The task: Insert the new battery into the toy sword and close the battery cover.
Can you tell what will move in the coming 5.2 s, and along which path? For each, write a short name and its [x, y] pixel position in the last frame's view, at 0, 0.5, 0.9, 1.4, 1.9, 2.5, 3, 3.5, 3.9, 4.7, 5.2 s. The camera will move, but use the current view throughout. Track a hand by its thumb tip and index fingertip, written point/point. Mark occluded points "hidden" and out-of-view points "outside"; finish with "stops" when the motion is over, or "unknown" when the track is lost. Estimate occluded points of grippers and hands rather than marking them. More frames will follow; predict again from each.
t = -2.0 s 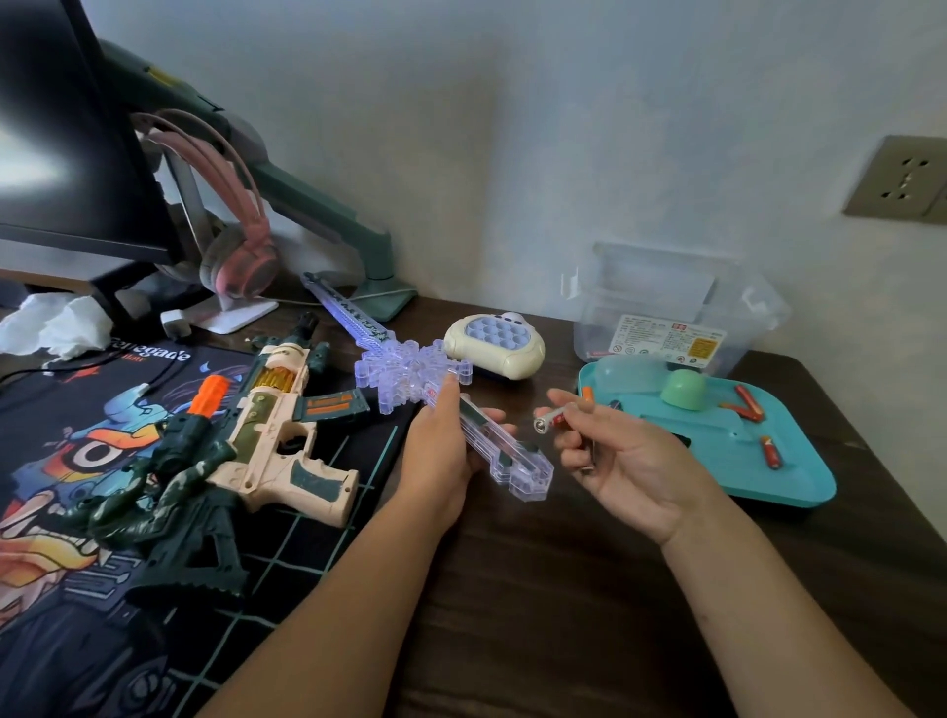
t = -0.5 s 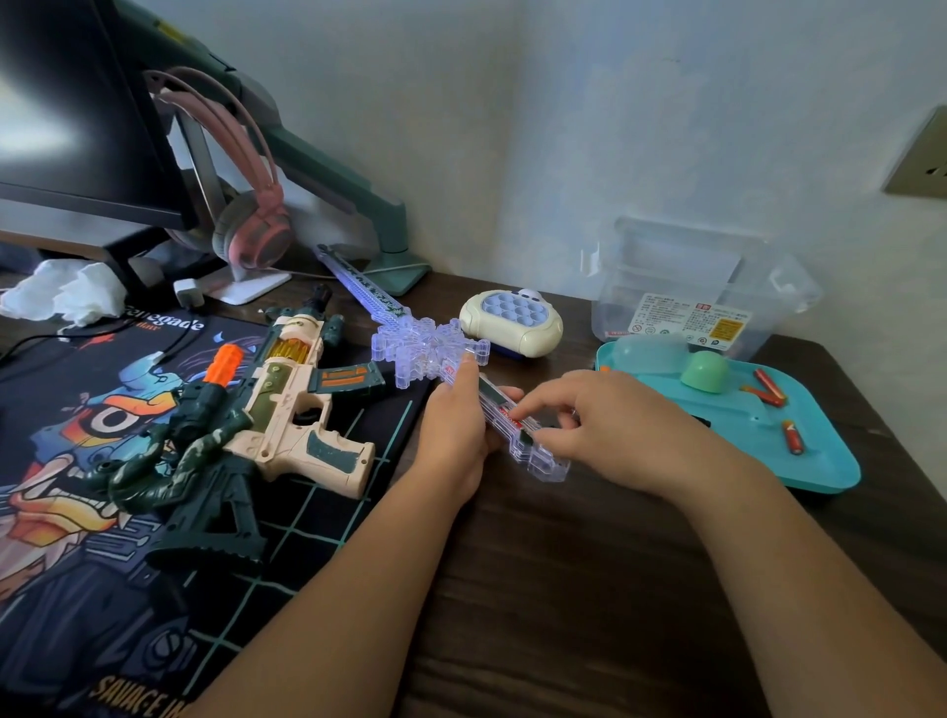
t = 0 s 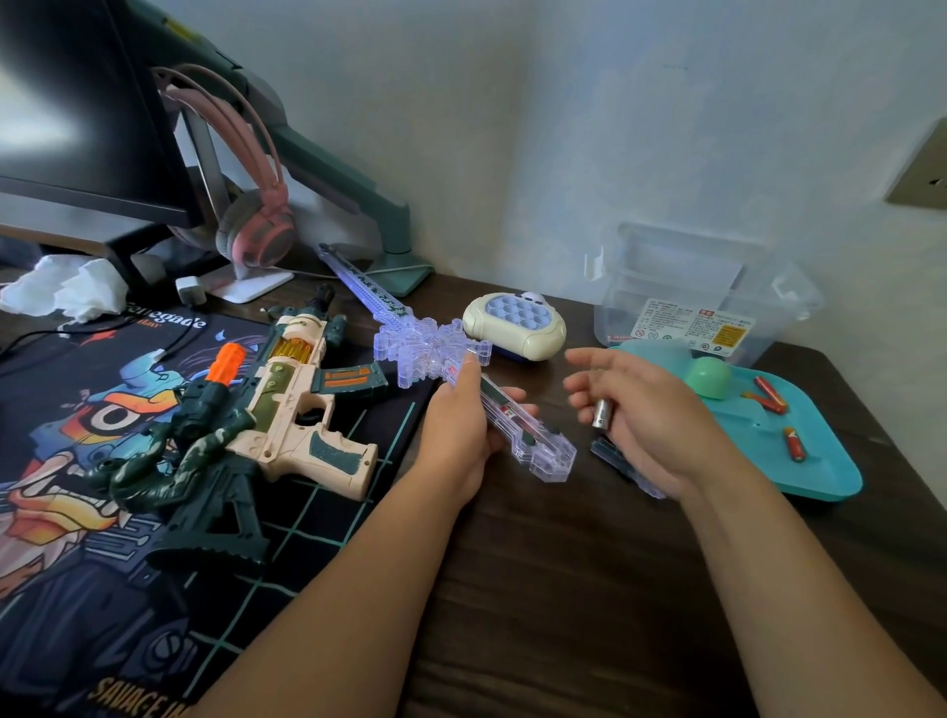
clear and green sword battery cover: [627, 468] [627, 468] [627, 468] [627, 468] [627, 468] [627, 468] [627, 468] [590, 427] [576, 461] [531, 443] [518, 439]
silver battery: [602, 415] [603, 384] [588, 382] [549, 424] [532, 439] [522, 444] [523, 441] [526, 445] hidden hidden hidden
left hand: [474, 357]/[498, 377] [475, 360]/[503, 381] [475, 361]/[499, 380] [475, 359]/[501, 383] [471, 356]/[495, 379] [468, 356]/[508, 393] [474, 358]/[503, 386] [473, 358]/[508, 389] [472, 357]/[507, 390] stops
right hand: [578, 387]/[563, 360] [599, 363]/[579, 354] [583, 377]/[567, 346] [535, 436]/[528, 416] [542, 452]/[523, 416] [537, 450]/[524, 419] [637, 452]/[653, 456] [610, 442]/[586, 416] [592, 469]/[558, 443] [542, 429]/[535, 395] [545, 462]/[525, 417]

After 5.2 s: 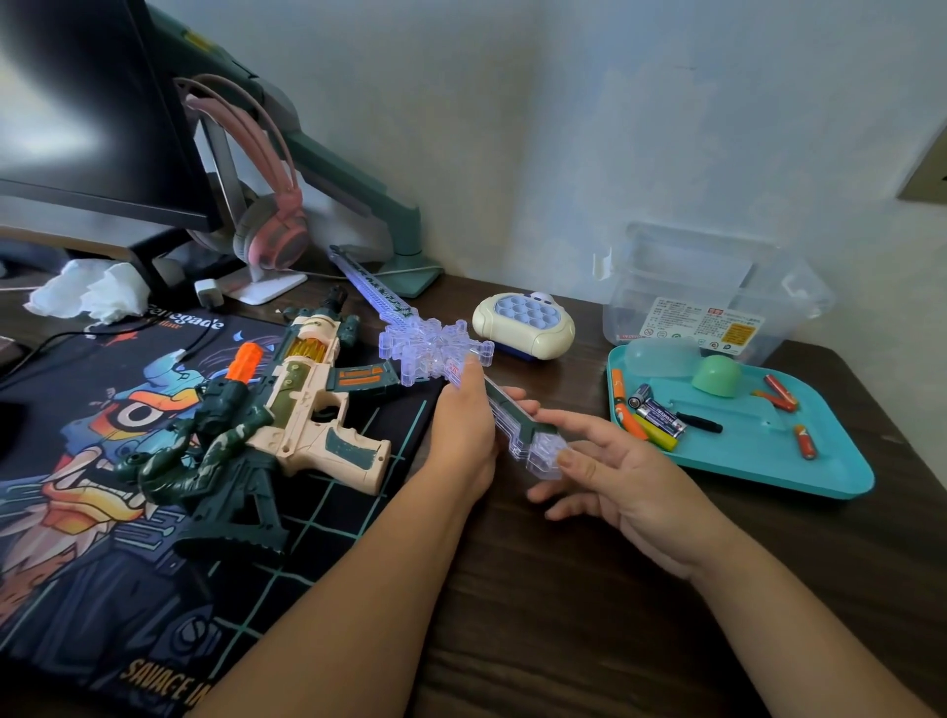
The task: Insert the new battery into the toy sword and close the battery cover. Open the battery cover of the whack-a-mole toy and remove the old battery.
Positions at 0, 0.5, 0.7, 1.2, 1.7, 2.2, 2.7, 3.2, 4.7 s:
translucent snowflake toy sword: [432, 349] [454, 354] [453, 352] [455, 351] [456, 349] [454, 351] [409, 343] [411, 329] [417, 335]
clear and green sword battery cover: [527, 434] [574, 433] [574, 432] [577, 431] [575, 429] [577, 430] [514, 442] [518, 401] [520, 379]
cream whack-a-mole toy: [524, 324] [524, 324] [524, 324] [524, 324] [524, 324] [524, 324] [524, 324] [524, 324] [613, 395]
left hand: [474, 357]/[518, 394] [478, 364]/[512, 372] [473, 357]/[511, 370] [476, 361]/[525, 381] [473, 366]/[535, 386] [478, 363]/[522, 371] [495, 345]/[479, 387] [497, 366]/[495, 363] [611, 394]/[601, 384]
right hand: [553, 457]/[534, 413] [554, 429]/[549, 423] [558, 427]/[549, 427] [562, 435]/[556, 429] [556, 440]/[555, 425] [556, 435]/[552, 425] [501, 450]/[502, 420] [495, 405]/[505, 372] [687, 381]/[684, 357]

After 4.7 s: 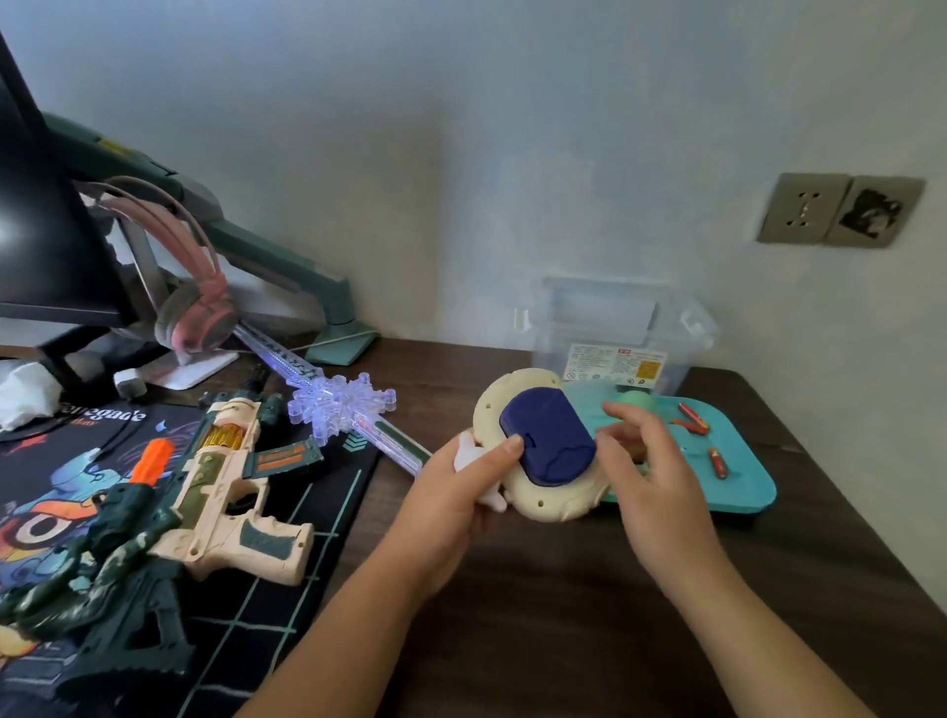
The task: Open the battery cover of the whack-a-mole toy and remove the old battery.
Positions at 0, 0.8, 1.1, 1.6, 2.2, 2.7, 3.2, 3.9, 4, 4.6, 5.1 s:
cream whack-a-mole toy: [539, 444] [533, 455] [532, 456] [530, 455] [531, 463] [522, 471] [510, 458] [531, 478] [539, 455] [526, 449] [527, 448]
dark blue battery cover: [550, 435] [562, 458] [561, 458] [560, 458] [563, 459] [568, 463] [564, 543] stops
light blue battery: hidden hidden hidden hidden hidden [548, 467] [523, 441] [554, 459] [562, 445] stops
black and gold battery: hidden hidden hidden hidden hidden hidden [511, 444] [543, 451] [554, 434] stops
black and gold battery: hidden hidden hidden hidden hidden hidden [535, 439] [567, 470] [569, 460] [569, 449] [569, 450]
left hand: [525, 448]/[523, 436] [543, 465]/[529, 433] [545, 467]/[528, 430] [543, 465]/[526, 431] [546, 471]/[528, 436] [521, 455]/[512, 452] [482, 427]/[490, 445] [495, 414]/[519, 432] [516, 423]/[542, 420] [543, 442]/[546, 417] [549, 446]/[545, 417]
right hand: [593, 427]/[588, 405] [553, 474]/[585, 440] [548, 478]/[583, 443] [548, 477]/[580, 440] [543, 479]/[580, 437] [564, 469]/[554, 425] [568, 501]/[558, 469] [559, 453]/[571, 420] [570, 448]/[584, 419] [549, 467]/[577, 417] [553, 465]/[570, 425]

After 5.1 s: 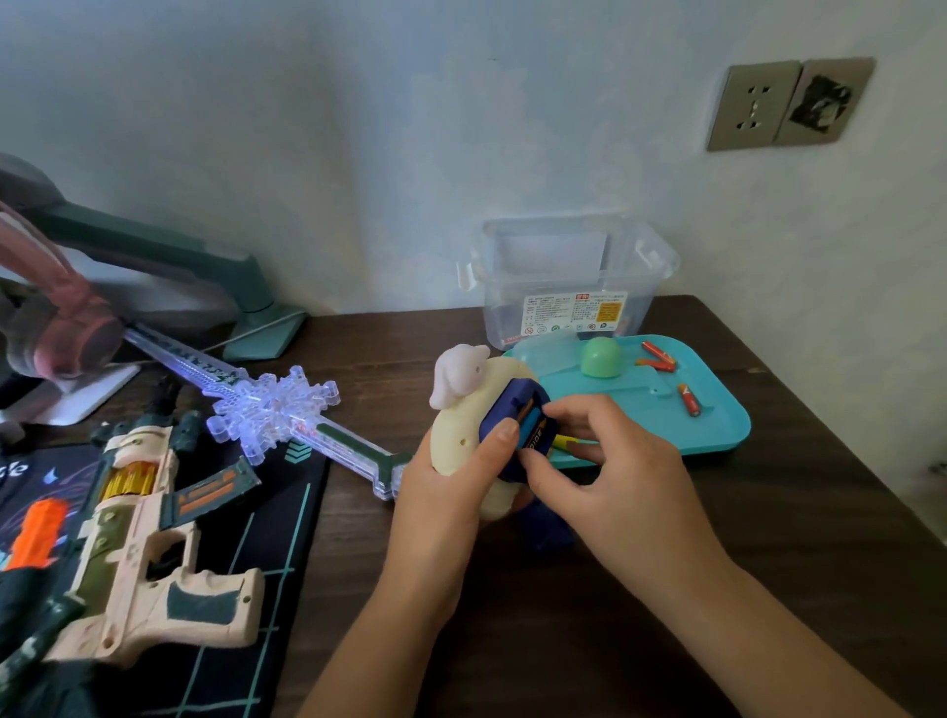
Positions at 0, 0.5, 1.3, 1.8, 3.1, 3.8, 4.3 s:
cream whack-a-mole toy: [491, 432] [495, 446] [507, 463] [498, 459] [486, 450] [486, 448] [479, 449]
light blue battery: [528, 423] [527, 437] [610, 443] [588, 445] hidden hidden hidden
black and gold battery: [522, 413] [518, 424] [516, 432] [526, 435] hidden [592, 463] hidden
black and gold battery: [539, 432] [536, 452] [535, 465] hidden [523, 451] stops
left hand: [515, 435]/[506, 395] [511, 441]/[503, 400] [488, 435]/[522, 422] [507, 436]/[514, 415] [483, 436]/[497, 410] [491, 448]/[494, 409] [498, 433]/[490, 407]
right hand: [524, 456]/[535, 403] [559, 428]/[551, 416] [549, 439]/[549, 428] [517, 449]/[546, 429] [563, 433]/[536, 415] [526, 470]/[535, 430] [514, 471]/[520, 431]

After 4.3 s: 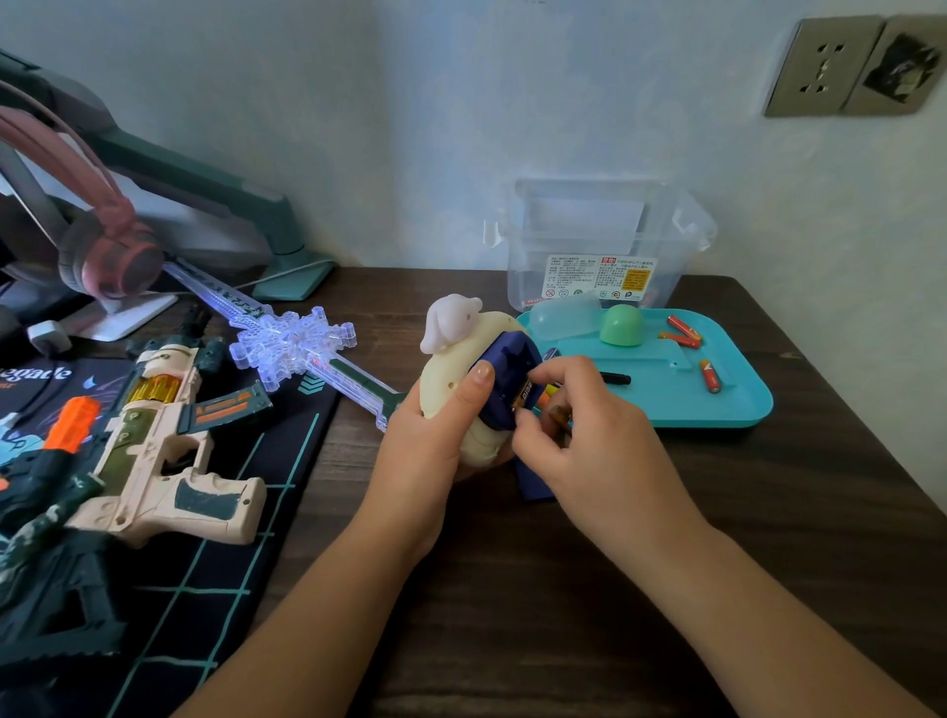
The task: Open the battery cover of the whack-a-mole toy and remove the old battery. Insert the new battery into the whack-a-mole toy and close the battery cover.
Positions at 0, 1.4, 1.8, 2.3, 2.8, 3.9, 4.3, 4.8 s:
cream whack-a-mole toy: [478, 388] [470, 387] [471, 388] [469, 387] [551, 302] [514, 289] [516, 292] [507, 317]
black and gold battery: hidden [597, 334] [604, 377] stops
black and gold battery: [524, 395] [589, 325] [580, 346] [587, 359] stops
red and orange battery: [678, 339] [678, 339] [678, 339] [678, 339] [678, 339] [678, 339] [672, 311] [610, 348]
left hand: [498, 370]/[495, 350] [483, 373]/[481, 346] [477, 366]/[479, 345] [471, 365]/[479, 343] [549, 280]/[549, 280] [502, 273]/[512, 271] [507, 271]/[514, 272] [498, 289]/[507, 286]
right hand: [510, 408]/[520, 371] [586, 330]/[582, 303] [583, 315]/[573, 326] [614, 331]/[600, 323] [702, 354]/[716, 344] [675, 344]/[674, 331] [665, 318]/[676, 324] [614, 350]/[588, 323]

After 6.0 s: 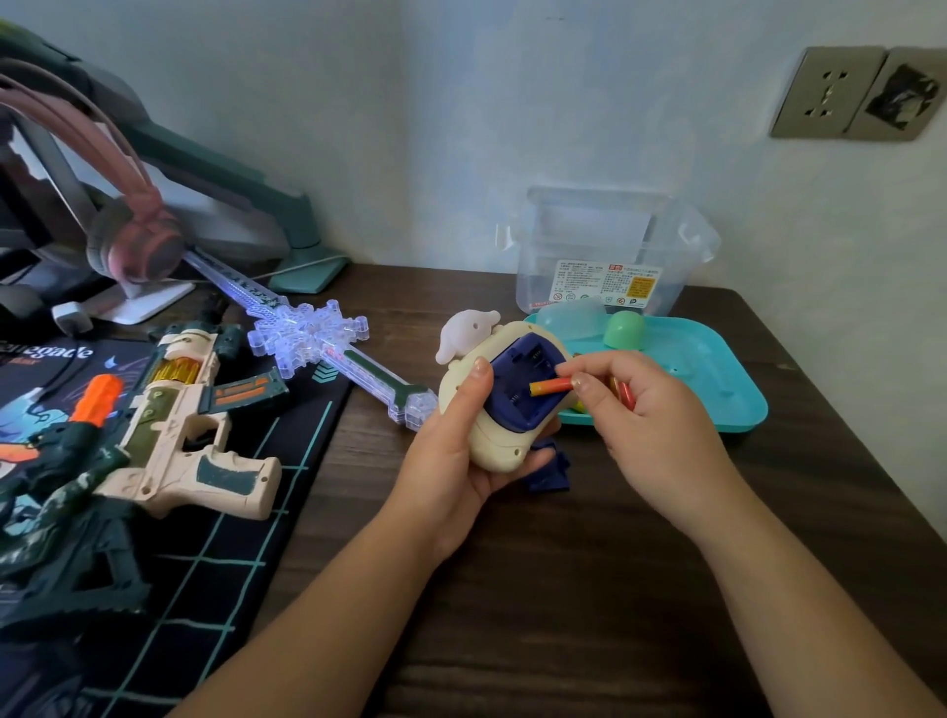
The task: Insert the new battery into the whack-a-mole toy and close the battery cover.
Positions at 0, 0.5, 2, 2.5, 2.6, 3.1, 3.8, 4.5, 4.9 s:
cream whack-a-mole toy: [505, 394] [505, 398] [502, 402] [503, 397] [496, 395] stops
red and orange battery: [552, 385] [546, 388] [526, 393] [523, 381] [513, 377] [510, 377] [514, 377] stops
red and orange battery: [616, 389] [606, 388] [584, 404] [601, 417] [598, 419] [588, 377] hidden hidden [530, 390]
red and orange battery: [627, 395] [614, 403] hidden [613, 427] [610, 432] [609, 411] [584, 418] [564, 424] [560, 446]
left hand: [492, 372]/[520, 363] [499, 374]/[519, 361] [499, 377]/[520, 365] [484, 368]/[513, 364] [475, 365]/[509, 366] [471, 364]/[506, 363] [479, 367]/[509, 364] stops
right hand: [576, 374]/[554, 366] [561, 378]/[555, 360] [534, 379]/[540, 375] [595, 396]/[577, 374] [589, 400]/[574, 375] [598, 360]/[575, 338] [560, 374]/[555, 367] [517, 401]/[506, 379] [511, 403]/[523, 391]

